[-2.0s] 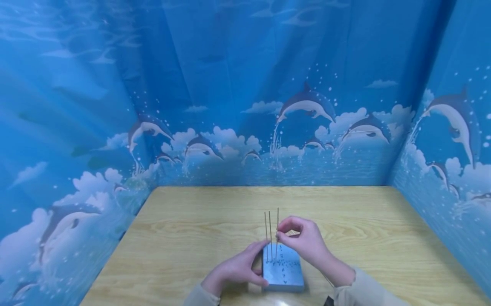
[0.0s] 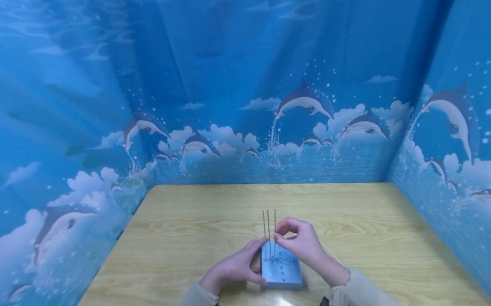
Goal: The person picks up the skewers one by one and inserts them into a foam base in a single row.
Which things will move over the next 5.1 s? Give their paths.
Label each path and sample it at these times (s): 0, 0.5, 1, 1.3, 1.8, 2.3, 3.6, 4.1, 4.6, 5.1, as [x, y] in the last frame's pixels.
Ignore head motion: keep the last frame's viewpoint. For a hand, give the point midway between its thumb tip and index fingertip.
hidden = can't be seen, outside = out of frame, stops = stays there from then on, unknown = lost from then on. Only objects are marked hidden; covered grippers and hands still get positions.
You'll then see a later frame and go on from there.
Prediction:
right hand: [274, 235] [273, 236] [273, 236] [274, 236] [289, 227] [304, 224] [324, 231] [322, 232] [319, 236] [318, 238]

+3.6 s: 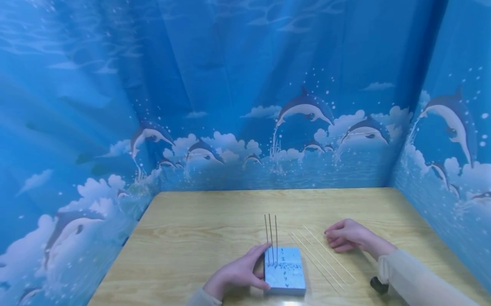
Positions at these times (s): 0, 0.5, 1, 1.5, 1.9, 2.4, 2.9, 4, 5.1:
thin wooden skewer: [330, 252] [330, 252] [330, 252] [330, 252] [330, 251] [329, 251] [335, 251] [315, 231] [298, 225]
right hand: [327, 235] [325, 237] [322, 241] [321, 242] [322, 244] [324, 243] [324, 240] [313, 228] [298, 220]

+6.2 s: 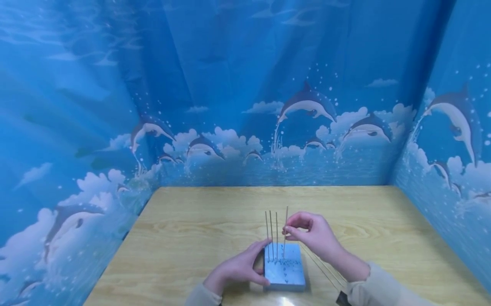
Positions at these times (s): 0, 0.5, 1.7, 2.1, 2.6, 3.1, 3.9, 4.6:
right hand: [286, 227] [284, 230] [281, 232] [282, 233] [281, 234] [282, 235] [288, 230] [305, 222]

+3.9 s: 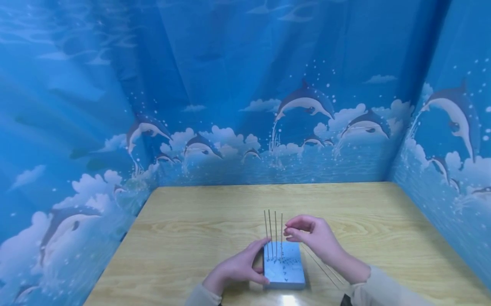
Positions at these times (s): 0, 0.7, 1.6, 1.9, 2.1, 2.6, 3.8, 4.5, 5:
right hand: [287, 229] [304, 220] [317, 226] [319, 230] [319, 232] [318, 235] [314, 242] [315, 246] [317, 245]

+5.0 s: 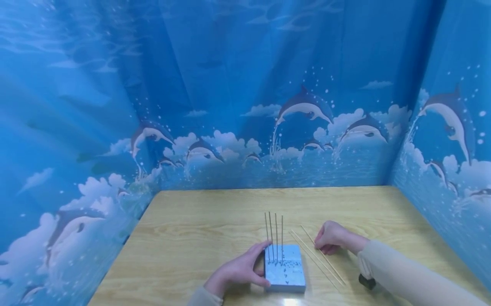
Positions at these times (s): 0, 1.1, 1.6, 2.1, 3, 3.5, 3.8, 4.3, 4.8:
thin wooden skewer: [322, 254] [320, 226] [312, 224] [300, 226] [289, 236] stops
right hand: [317, 248] [318, 222] [310, 219] [300, 226] [288, 236] [287, 237] stops

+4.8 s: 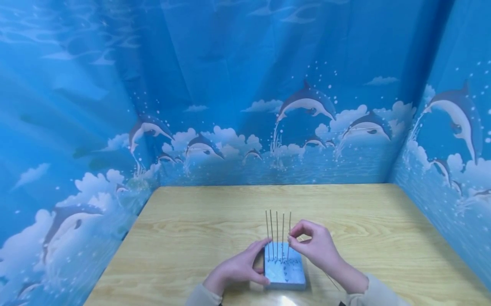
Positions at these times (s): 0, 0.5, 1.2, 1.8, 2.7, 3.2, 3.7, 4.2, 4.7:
right hand: [288, 238] [287, 238] [287, 237] [289, 233] [320, 224] [320, 235] [319, 238] [316, 241] [313, 244]

